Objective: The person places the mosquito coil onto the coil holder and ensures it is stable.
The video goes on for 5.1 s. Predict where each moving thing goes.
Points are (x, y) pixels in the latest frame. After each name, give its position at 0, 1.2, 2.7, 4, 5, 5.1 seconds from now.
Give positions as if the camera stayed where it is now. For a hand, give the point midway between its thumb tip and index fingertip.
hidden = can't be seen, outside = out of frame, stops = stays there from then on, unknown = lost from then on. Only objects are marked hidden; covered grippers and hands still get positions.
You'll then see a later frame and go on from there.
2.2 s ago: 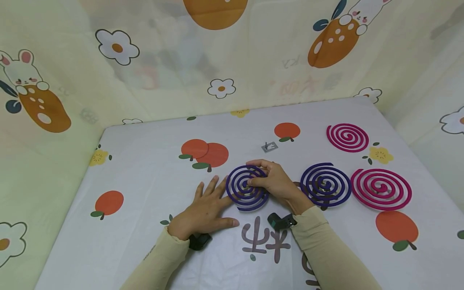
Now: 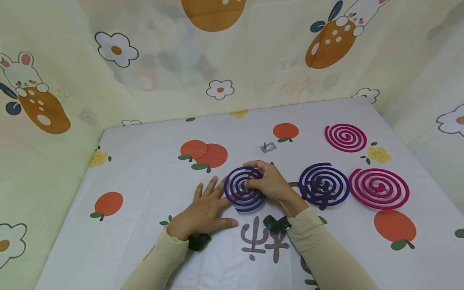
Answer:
purple mosquito coil: (245, 189) (246, 190) (261, 179) (285, 158) (293, 150) (295, 149)
right hand: (251, 175) (260, 178) (280, 178) (299, 162) (309, 154) (310, 153)

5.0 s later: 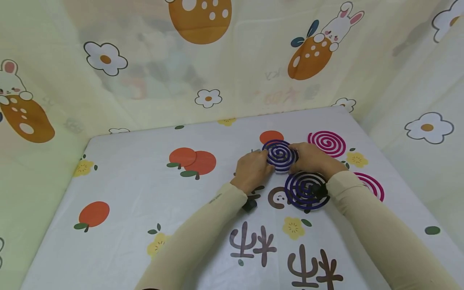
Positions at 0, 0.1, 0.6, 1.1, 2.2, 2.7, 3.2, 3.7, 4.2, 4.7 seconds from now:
left hand: (274, 162) (275, 162) (278, 159) (280, 157) (280, 157) (278, 151) (266, 143) (260, 152) (261, 156) (260, 157)
right hand: (294, 159) (295, 158) (298, 157) (298, 156) (299, 157) (301, 151) (316, 131) (335, 134) (339, 140) (340, 143)

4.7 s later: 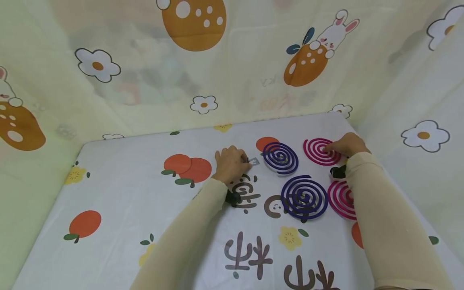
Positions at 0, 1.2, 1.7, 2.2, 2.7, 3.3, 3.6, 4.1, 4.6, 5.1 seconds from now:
pink mosquito coil: (322, 151) (321, 154) (316, 149) (293, 156) (273, 168) (249, 183) (243, 188) (238, 194) (236, 197) (234, 197)
small metal coil holder: (252, 162) (245, 184) (243, 188) (242, 190) (242, 192) (238, 196) hidden hidden hidden hidden
left hand: (257, 163) (248, 182) (245, 187) (245, 190) (245, 193) (239, 197) (241, 203) (242, 211) stops
right hand: (337, 149) (333, 148) (328, 141) (307, 146) (288, 157) (265, 169) (258, 175) (252, 182) (250, 184) (247, 184)

